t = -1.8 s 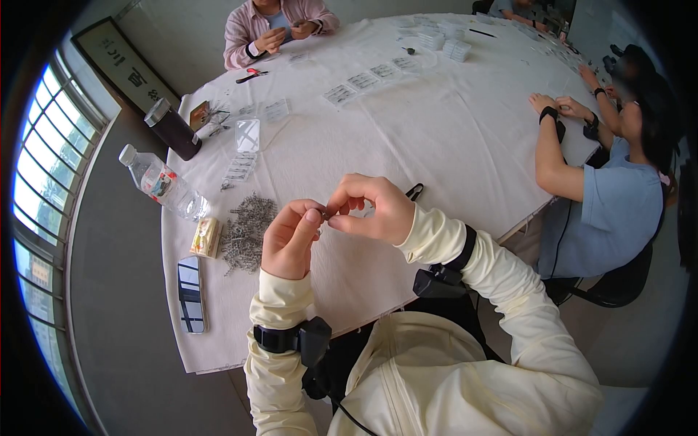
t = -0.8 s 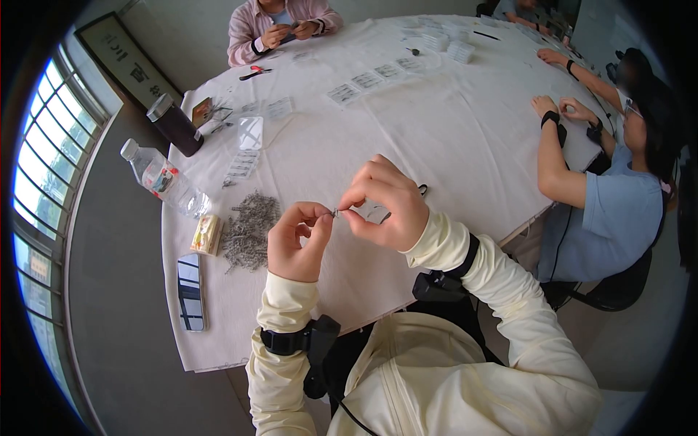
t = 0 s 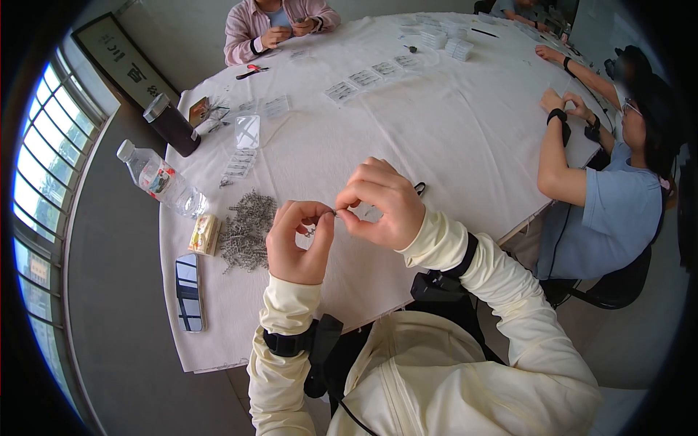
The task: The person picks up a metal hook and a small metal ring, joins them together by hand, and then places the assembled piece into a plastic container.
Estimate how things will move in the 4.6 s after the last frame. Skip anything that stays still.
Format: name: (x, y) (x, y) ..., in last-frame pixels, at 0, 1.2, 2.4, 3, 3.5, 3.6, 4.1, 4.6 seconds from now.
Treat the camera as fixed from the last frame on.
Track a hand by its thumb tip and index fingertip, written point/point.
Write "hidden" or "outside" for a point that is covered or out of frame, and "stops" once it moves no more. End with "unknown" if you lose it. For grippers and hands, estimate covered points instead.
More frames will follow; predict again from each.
left hand: (327, 218)/(326, 215) (328, 217)/(327, 212) (326, 218)/(327, 214) (341, 224)/(334, 213) (345, 224)/(334, 211) (343, 223)/(333, 210) (328, 215)/(325, 209) (329, 217)/(330, 207)
right hand: (347, 209)/(348, 208) (350, 214)/(351, 210) (348, 211)/(348, 207) (352, 204)/(353, 202) (353, 202)/(354, 200) (355, 200)/(356, 197) (357, 199)/(354, 198) (359, 189)/(357, 184)

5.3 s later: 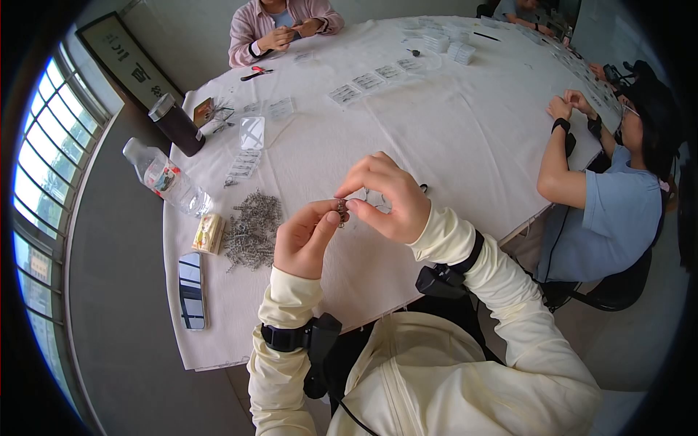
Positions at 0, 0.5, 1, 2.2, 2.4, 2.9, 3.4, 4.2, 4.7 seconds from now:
small metal hook with ring: (342, 209) (344, 211) (339, 208) (341, 200) (340, 203) (334, 201) (331, 200) (333, 201) (344, 207)
left hand: (333, 215)/(342, 206) (337, 216)/(344, 208) (334, 215)/(332, 206) (333, 212)/(327, 210) (343, 217)/(337, 215) (339, 212)/(334, 213) (328, 207)/(327, 204) (330, 211)/(329, 208) (338, 218)/(338, 212)
right hand: (357, 201)/(347, 193) (352, 203)/(356, 198) (350, 211)/(351, 202) (353, 202)/(351, 196) (350, 205)/(348, 197) (347, 202)/(345, 195) (343, 204)/(341, 200) (349, 205)/(347, 198) (353, 201)/(355, 195)

